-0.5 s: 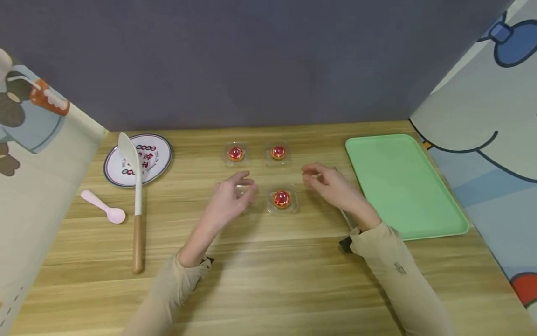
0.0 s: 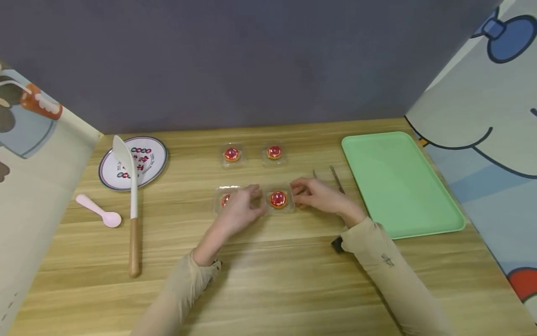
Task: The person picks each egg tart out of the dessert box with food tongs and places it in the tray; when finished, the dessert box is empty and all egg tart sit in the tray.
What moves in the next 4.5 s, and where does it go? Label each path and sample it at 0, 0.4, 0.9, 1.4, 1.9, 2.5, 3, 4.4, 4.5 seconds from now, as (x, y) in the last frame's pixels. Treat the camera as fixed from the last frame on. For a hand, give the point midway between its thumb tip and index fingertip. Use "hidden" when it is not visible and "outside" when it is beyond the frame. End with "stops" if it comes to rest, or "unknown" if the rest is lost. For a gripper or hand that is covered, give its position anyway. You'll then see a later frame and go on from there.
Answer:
clear plastic dome lid: (279, 198) (279, 196) (280, 194) (281, 193) (281, 190) (294, 185) (304, 203) (315, 230) (311, 228)
left hand: (264, 198) (268, 199) (271, 197) (271, 196) (270, 193) (280, 194) (292, 206) (299, 221) (296, 220)
right hand: (295, 192) (294, 193) (295, 191) (294, 190) (297, 185) (314, 182) (321, 196) (324, 212) (324, 209)

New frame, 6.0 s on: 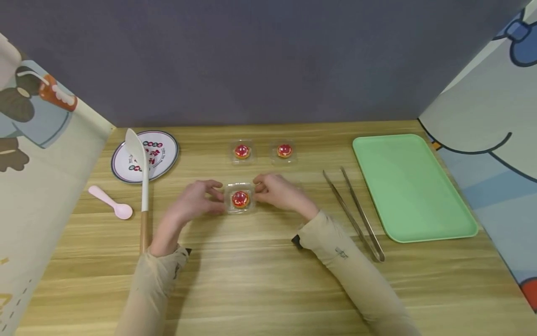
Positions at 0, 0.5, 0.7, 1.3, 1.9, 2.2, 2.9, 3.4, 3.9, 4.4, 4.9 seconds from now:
clear plastic dome lid: (240, 197) (240, 197) (240, 197) (239, 197) (240, 197) (240, 198) (240, 195) (237, 194) (222, 187) (197, 180) (187, 193)
left hand: (226, 197) (228, 200) (228, 200) (228, 201) (228, 201) (228, 201) (229, 199) (226, 198) (209, 189) (182, 185) (171, 183)
right hand: (254, 190) (253, 192) (253, 192) (253, 193) (254, 192) (255, 191) (253, 192) (249, 188) (235, 180) (210, 174) (202, 184)

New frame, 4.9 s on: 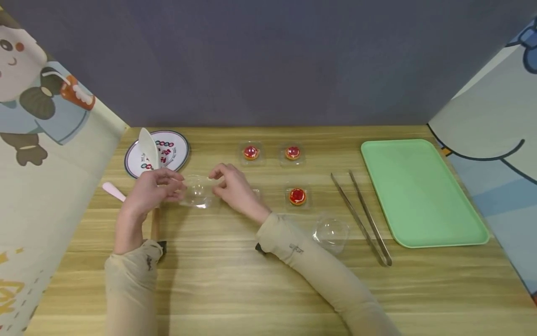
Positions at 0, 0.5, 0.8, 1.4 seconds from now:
left hand: (182, 182) (185, 192) (186, 195) (181, 186)

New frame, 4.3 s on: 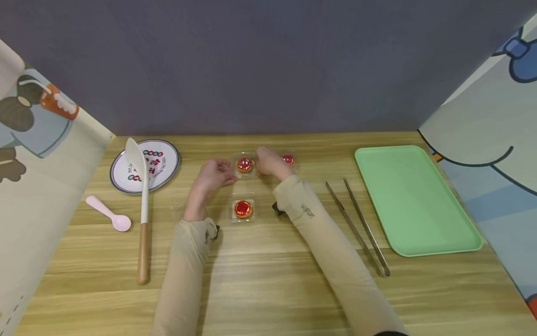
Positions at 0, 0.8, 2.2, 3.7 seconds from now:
clear plastic dome lid: (244, 164) (245, 164) (237, 159) (206, 165)
left hand: (233, 170) (234, 169) (224, 166) (193, 165)
right hand: (259, 162) (258, 163) (251, 150) (217, 152)

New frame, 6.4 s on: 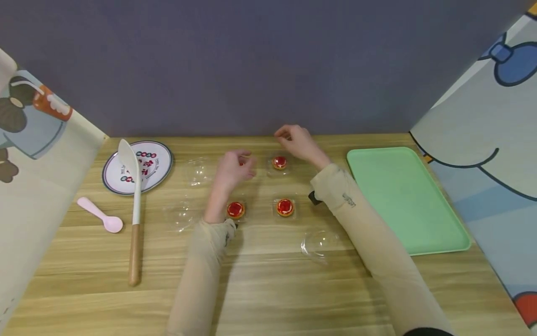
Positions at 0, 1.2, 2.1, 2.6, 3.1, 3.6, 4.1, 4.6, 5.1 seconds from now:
clear plastic dome lid: (279, 162) (279, 164) (279, 164) (278, 164) (279, 162) (279, 162) (281, 157) (289, 152) (295, 156)
left hand: (255, 156) (267, 170) (266, 170) (266, 170) (268, 167) (270, 165) (270, 159) (276, 159) (282, 160)
right hand: (278, 137) (292, 160) (293, 160) (292, 160) (290, 154) (290, 153) (298, 149) (304, 147) (316, 144)

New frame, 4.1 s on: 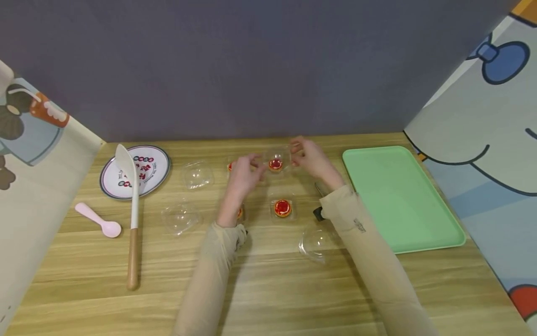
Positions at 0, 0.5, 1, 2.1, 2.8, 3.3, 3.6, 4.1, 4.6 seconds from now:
clear plastic dome lid: (278, 158) (285, 153) (291, 157) (306, 166) (304, 172) stops
left hand: (267, 160) (273, 160) (279, 160) (300, 172) (299, 176) (290, 178) (283, 192) (276, 205) (277, 206)
right hand: (294, 150) (300, 148) (311, 144) (322, 158) (322, 162) (330, 156) (333, 170) (346, 214) (354, 234)

